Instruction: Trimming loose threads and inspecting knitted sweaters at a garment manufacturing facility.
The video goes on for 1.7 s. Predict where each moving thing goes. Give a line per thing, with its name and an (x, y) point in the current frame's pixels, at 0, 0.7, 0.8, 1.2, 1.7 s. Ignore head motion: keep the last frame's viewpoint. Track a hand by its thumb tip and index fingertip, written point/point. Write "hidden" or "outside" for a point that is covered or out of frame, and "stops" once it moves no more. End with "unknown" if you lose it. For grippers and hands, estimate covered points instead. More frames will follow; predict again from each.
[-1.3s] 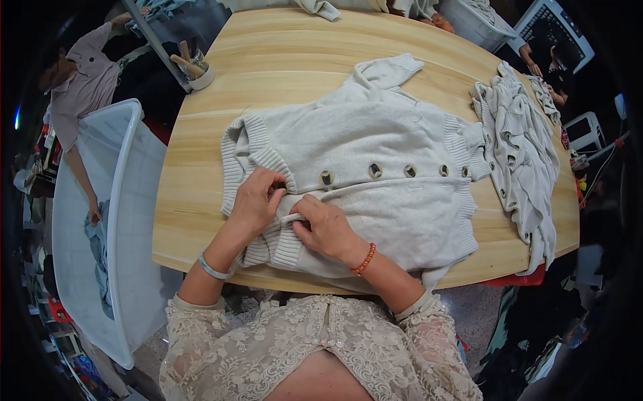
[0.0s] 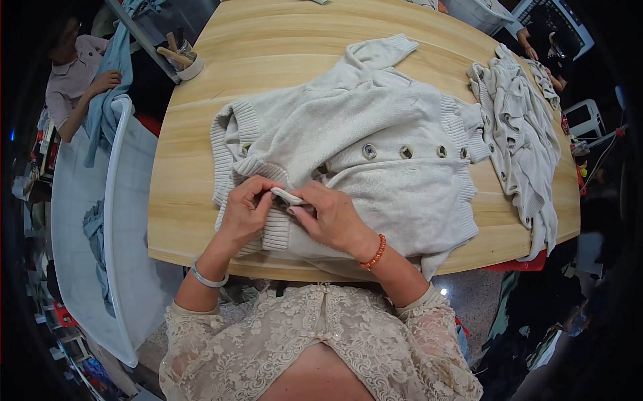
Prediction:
left hand: (268, 193)/(276, 186) (314, 173)/(310, 161) (314, 171)/(309, 164) (319, 168)/(319, 169) (308, 180)/(316, 174)
right hand: (303, 207)/(298, 194) (331, 193)/(328, 187) (330, 191)/(327, 183) (322, 193)/(329, 168) (342, 192)/(333, 180)

